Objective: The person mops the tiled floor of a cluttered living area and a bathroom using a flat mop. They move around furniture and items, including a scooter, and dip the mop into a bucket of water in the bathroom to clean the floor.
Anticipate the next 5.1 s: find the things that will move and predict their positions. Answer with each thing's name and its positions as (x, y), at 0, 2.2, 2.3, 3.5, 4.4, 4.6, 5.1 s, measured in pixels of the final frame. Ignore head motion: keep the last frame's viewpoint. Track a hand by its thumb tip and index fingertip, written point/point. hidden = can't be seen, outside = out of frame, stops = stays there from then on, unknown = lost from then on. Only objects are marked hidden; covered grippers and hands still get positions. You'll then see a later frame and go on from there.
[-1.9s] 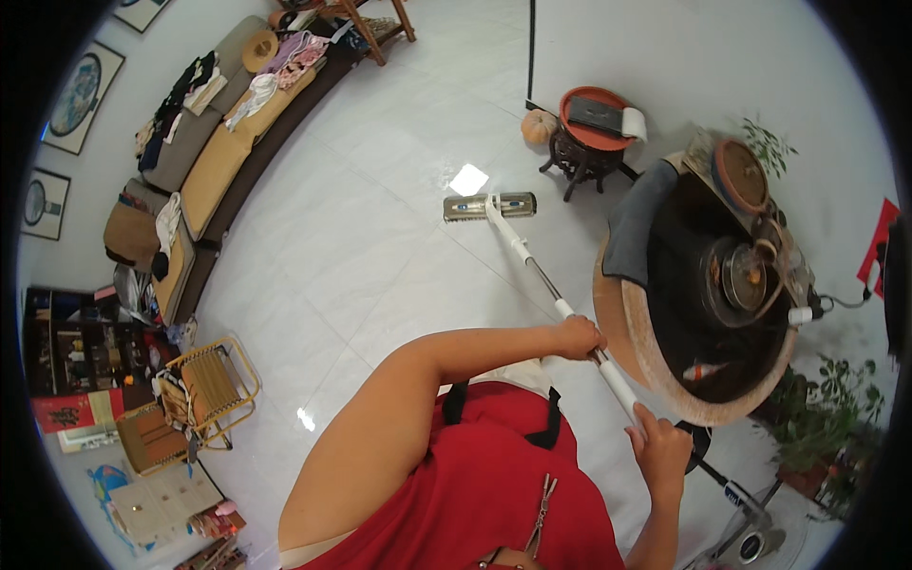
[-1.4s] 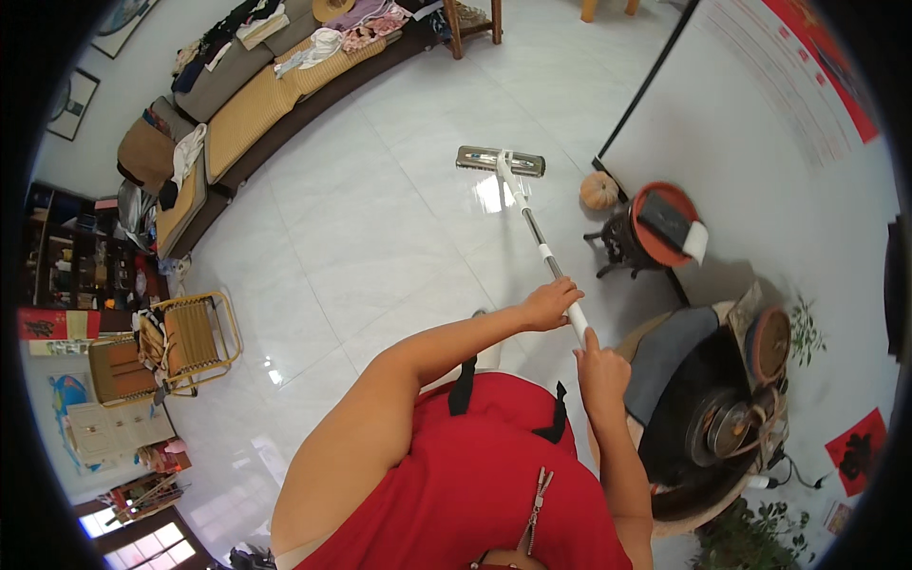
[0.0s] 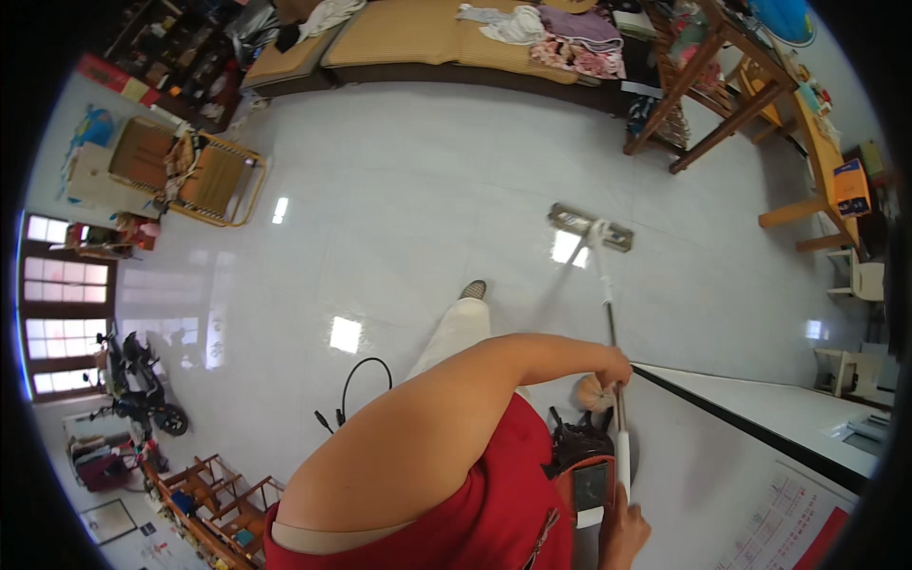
flat mop with white and steel handle: (610, 321) (443, 174) (430, 167) (244, 104) (213, 101) (211, 95) (204, 87)
white slipper: hidden (237, 125) (237, 125) (237, 125) (237, 125) (237, 125) (183, 86)
white slipper: hidden (257, 103) (257, 103) (257, 103) (257, 103) (257, 103) (189, 76)
left hand: (600, 392)/(613, 386) (525, 222)/(522, 213) (511, 213)/(508, 205) (278, 114)/(277, 109) (236, 107)/(237, 103) (233, 102)/(236, 98) (220, 96)/(216, 87)
right hand: (611, 503)/(622, 487) (592, 209)/(591, 189) (570, 197)/(569, 178) (260, 106)/(260, 100) (220, 101)/(221, 98) (220, 95)/(221, 92) (214, 91)/(216, 87)

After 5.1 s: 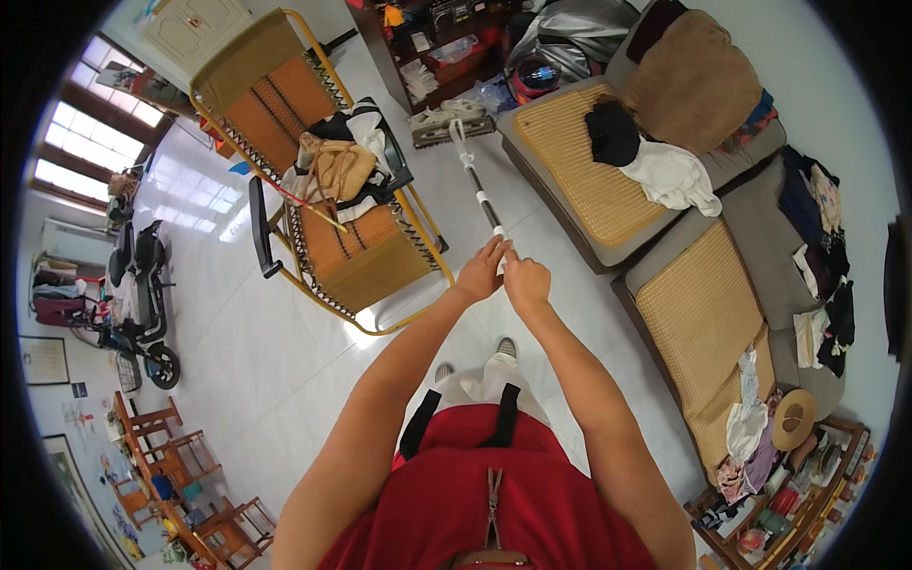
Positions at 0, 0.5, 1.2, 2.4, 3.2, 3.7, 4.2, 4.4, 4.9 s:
flat mop with white and steel handle: (480, 195) (469, 230) (444, 243) (586, 462) (363, 509) (278, 432) (217, 356) (197, 337) (162, 279)
left hand: (503, 276)/(510, 243) (494, 291)/(501, 280) (466, 304)/(477, 286) (592, 492)/(595, 483) (426, 526)/(419, 512) (329, 431)/(328, 426) (252, 367)/(248, 356) (229, 344)/(226, 338) (176, 267)/(172, 261)
right hand: (504, 268)/(512, 255) (510, 362)/(515, 343) (477, 363)/(485, 341) outside outside (342, 519)/(330, 500) (246, 387)/(240, 374) (218, 361)/(217, 350) (176, 261)/(187, 257)

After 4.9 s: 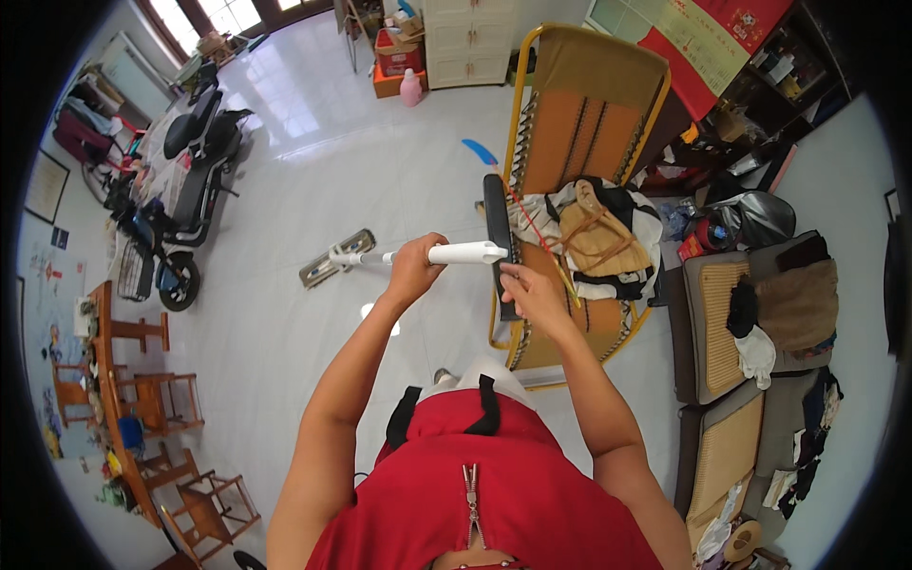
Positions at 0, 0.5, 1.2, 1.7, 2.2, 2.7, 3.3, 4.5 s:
flat mop with white and steel handle: (395, 256) (408, 126) (422, 76) (447, 91) (477, 114) (489, 123) (500, 131) (519, 190)
yellow-framed folding recliner chair: (577, 228) (577, 228) (584, 212) (585, 233) (608, 309) (600, 315) (655, 320) (708, 325)
left hand: (446, 260)/(444, 248) (426, 127)/(417, 125) (436, 75)/(431, 74) (461, 93)/(454, 91) (489, 117)/(482, 114) (498, 129)/(491, 126) (510, 137)/(503, 132) (535, 202)/(532, 195)
right hand: (505, 278)/(502, 273) (537, 97)/(548, 86) (574, 26)/(585, 38) (614, 86)/(625, 69) (687, 236)/(700, 200) (690, 253)/(695, 221) (752, 276)/(764, 260) (633, 180)/(638, 162)

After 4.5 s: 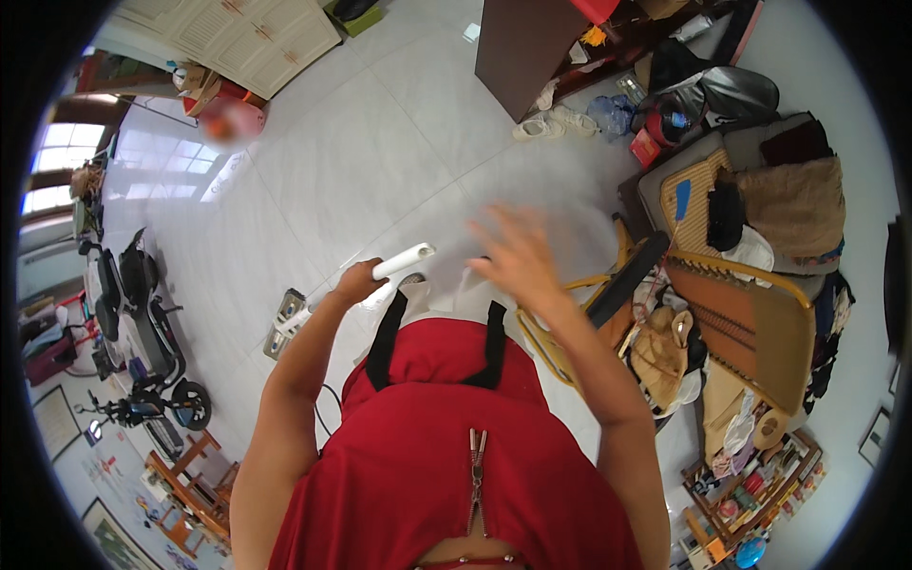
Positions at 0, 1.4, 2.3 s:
flat mop with white and steel handle: (363, 278) (423, 270) (482, 377)
left hand: (387, 282)/(383, 268) (456, 316)/(464, 315) (486, 444)/(489, 444)
right hand: (480, 259)/(481, 221) (480, 439)/(500, 413) outside/(529, 569)

